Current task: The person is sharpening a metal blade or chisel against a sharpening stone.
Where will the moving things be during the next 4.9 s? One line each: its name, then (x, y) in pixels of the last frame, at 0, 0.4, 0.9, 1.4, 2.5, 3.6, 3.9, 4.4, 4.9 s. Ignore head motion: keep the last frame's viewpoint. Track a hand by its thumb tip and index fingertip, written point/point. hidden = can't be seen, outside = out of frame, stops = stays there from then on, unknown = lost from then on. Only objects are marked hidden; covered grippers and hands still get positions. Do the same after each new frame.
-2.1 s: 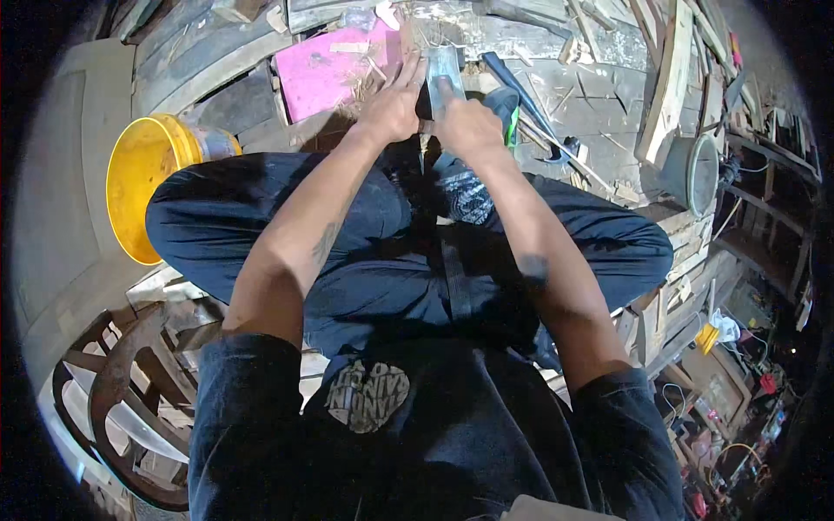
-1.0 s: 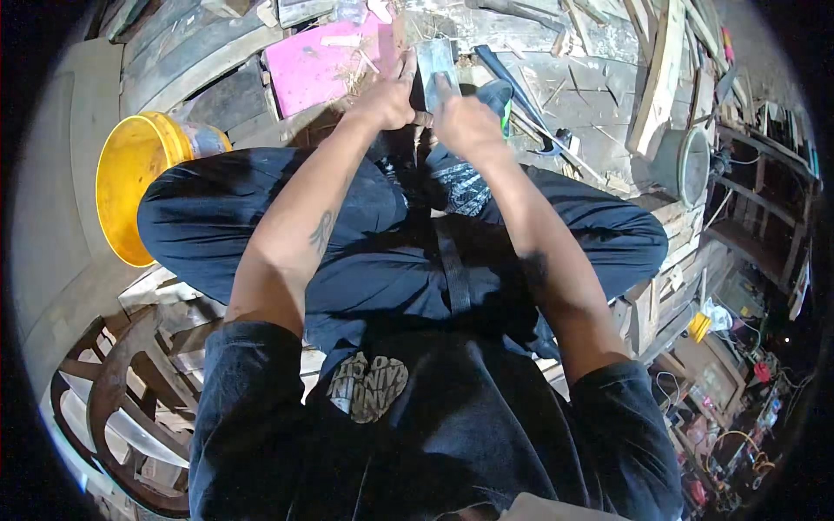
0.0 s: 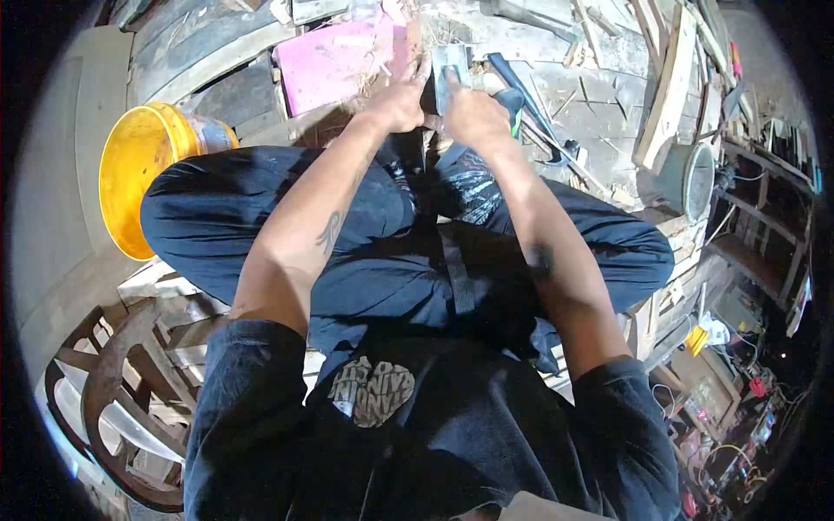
blue-gray sharpening stone: (451, 77) (450, 78) (453, 83) (451, 78) (451, 77) (463, 95) (465, 103) (470, 114) (472, 100)
metal chisel blade: (453, 83) (454, 83) (461, 110) (457, 84) (457, 78) (494, 116) (493, 105) (487, 119) (495, 136)
left hand: (434, 124)/(423, 53) (439, 121)/(427, 51) (441, 128)/(421, 55) (441, 130)/(425, 55) (438, 123)/(430, 58) (466, 75)/(464, 63) (472, 88)/(464, 87) (482, 104)/(482, 98) (487, 80)/(479, 72)
right hand: (452, 109)/(453, 78) (454, 115)/(454, 82) (459, 119)/(458, 86) (456, 106)/(458, 75) (462, 93)/(456, 74) (488, 111)/(482, 94) (490, 117)/(481, 111) (496, 122)/(483, 124) (508, 103)/(480, 104)

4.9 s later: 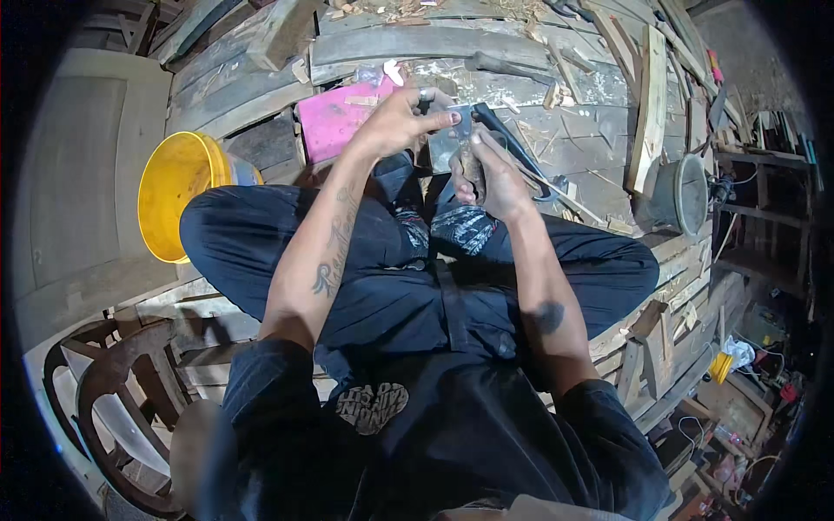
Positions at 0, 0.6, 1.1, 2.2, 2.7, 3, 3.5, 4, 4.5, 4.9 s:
metal chisel blade: (470, 164) (468, 166) (452, 151) (446, 130) (451, 146) (443, 128) (444, 132) (449, 154) stops
left hand: (458, 118)/(454, 114) (439, 96)/(439, 109) (431, 164)/(417, 112) stops
right hand: (477, 134)/(456, 139) (469, 138)/(452, 128) (453, 164)/(450, 141) (451, 149)/(447, 130) (457, 160)/(452, 138) (450, 148)/(446, 125) (451, 154)/(446, 128) (458, 173)/(453, 155) (459, 176)/(453, 157) (452, 178)/(450, 154)

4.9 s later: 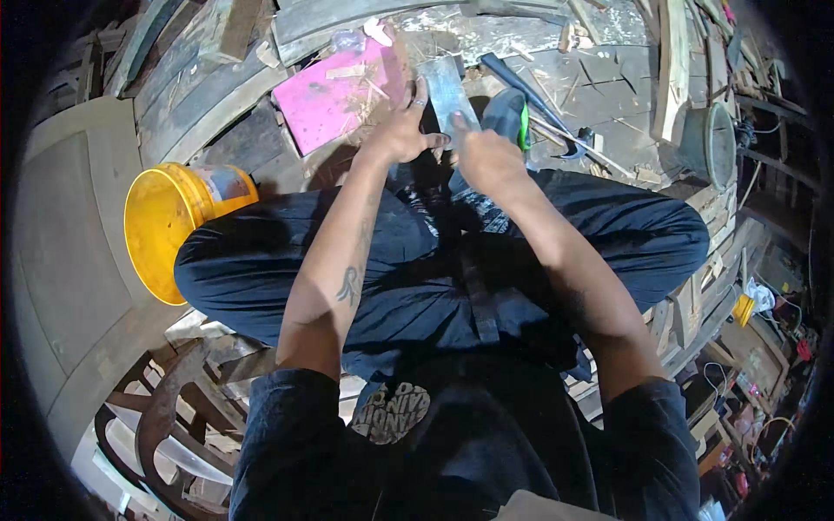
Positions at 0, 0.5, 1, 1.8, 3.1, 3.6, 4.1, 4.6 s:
metal chisel blade: (463, 126) (455, 113) (446, 87) (446, 90) (453, 103) (463, 132) (500, 129) (501, 111)
left hand: (442, 140)/(418, 78) (441, 141)/(419, 78) (443, 140)/(421, 75) (432, 139)/(412, 77) (443, 143)/(415, 80) (441, 142)/(413, 81) (438, 122)/(424, 83) (460, 138)/(426, 81)
right hand: (467, 149)/(461, 119) (465, 130)/(453, 106) (455, 112)/(449, 89) (458, 113)/(447, 87) (459, 115)/(453, 104) (469, 154)/(462, 122) (487, 113)/(484, 102) (498, 110)/(495, 116)

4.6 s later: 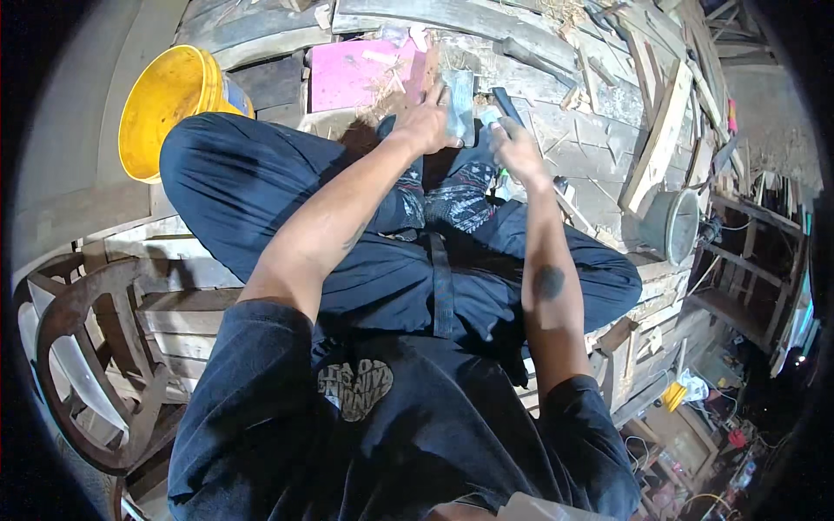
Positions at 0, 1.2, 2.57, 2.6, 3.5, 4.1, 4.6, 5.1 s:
metal chisel blade: (496, 133) (483, 121) (478, 126) (465, 133) (465, 134) (482, 121) stops
left hand: (454, 142)/(445, 86) (448, 136)/(446, 83) (433, 146)/(432, 103) (431, 147)/(430, 104) (436, 146)/(444, 93) (435, 149)/(443, 96) (431, 154)/(446, 94) (425, 147)/(442, 92)
right hand: (495, 130)/(490, 136) (483, 135)/(474, 107) (470, 149)/(462, 123) (469, 151)/(460, 126) (472, 144)/(465, 121) (476, 141)/(477, 113) (477, 140)/(473, 113) (469, 145)/(465, 117)

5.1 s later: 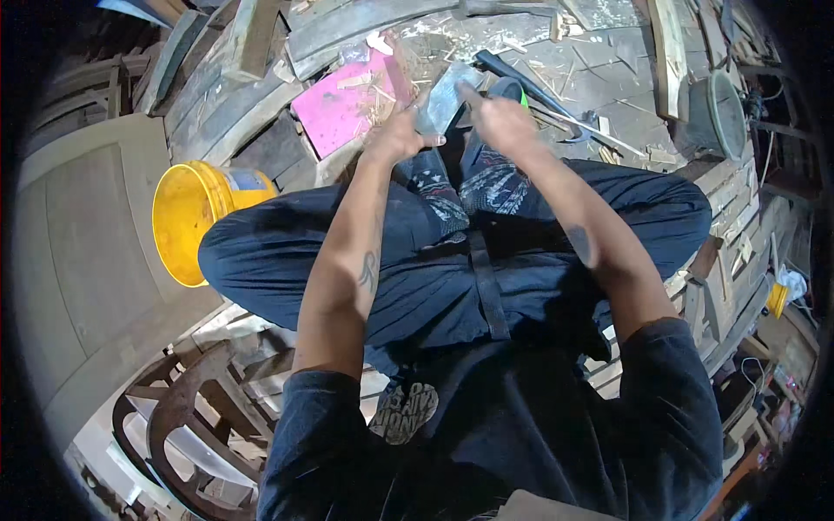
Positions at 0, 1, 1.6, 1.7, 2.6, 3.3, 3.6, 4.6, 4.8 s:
metal chisel blade: (472, 96) (484, 81) (494, 72) (489, 80) (466, 118) (467, 117) (466, 120) (467, 114) (479, 93)
right hand: (475, 125)/(459, 99) (472, 88)/(474, 66) (488, 73)/(494, 60) (484, 88)/(493, 72) (472, 119)/(457, 103) (473, 129)/(461, 115) (476, 128)/(460, 109) (474, 130)/(459, 106) (481, 108)/(471, 85)

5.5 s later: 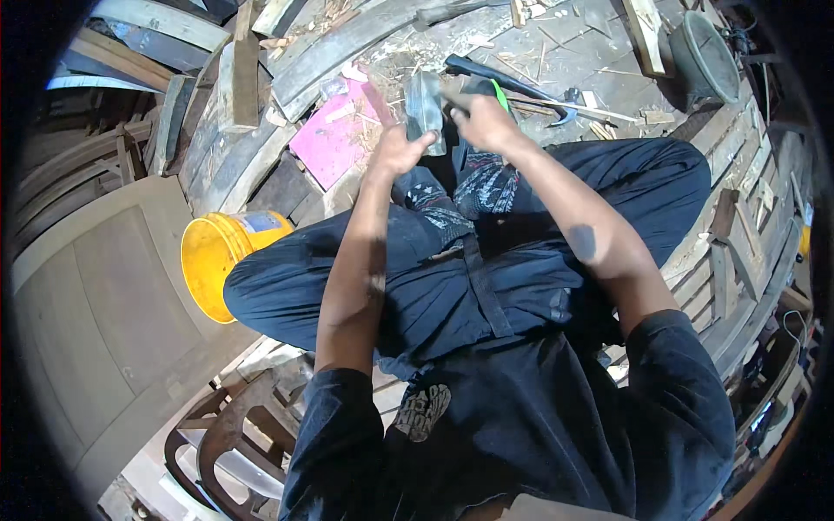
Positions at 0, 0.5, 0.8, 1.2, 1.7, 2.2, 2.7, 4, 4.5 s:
metal chisel blade: (457, 100) (433, 133) (437, 133) (450, 141) (431, 117) (421, 99) (427, 110) (443, 135) (491, 134)
left hand: (430, 134)/(412, 128) (429, 161)/(413, 134) (428, 150)/(395, 110) (444, 154)/(396, 98) (435, 152)/(403, 94) (439, 152)/(437, 127) (439, 149)/(417, 91) (436, 141)/(418, 113) (423, 103)/(417, 83)
right hand: (453, 110)/(447, 95) (444, 154)/(434, 143) (444, 148)/(437, 131) (456, 151)/(447, 130) (436, 132)/(436, 116) (431, 127)/(432, 115) (435, 134)/(438, 129) (451, 147)/(452, 145) (470, 115)/(464, 106)

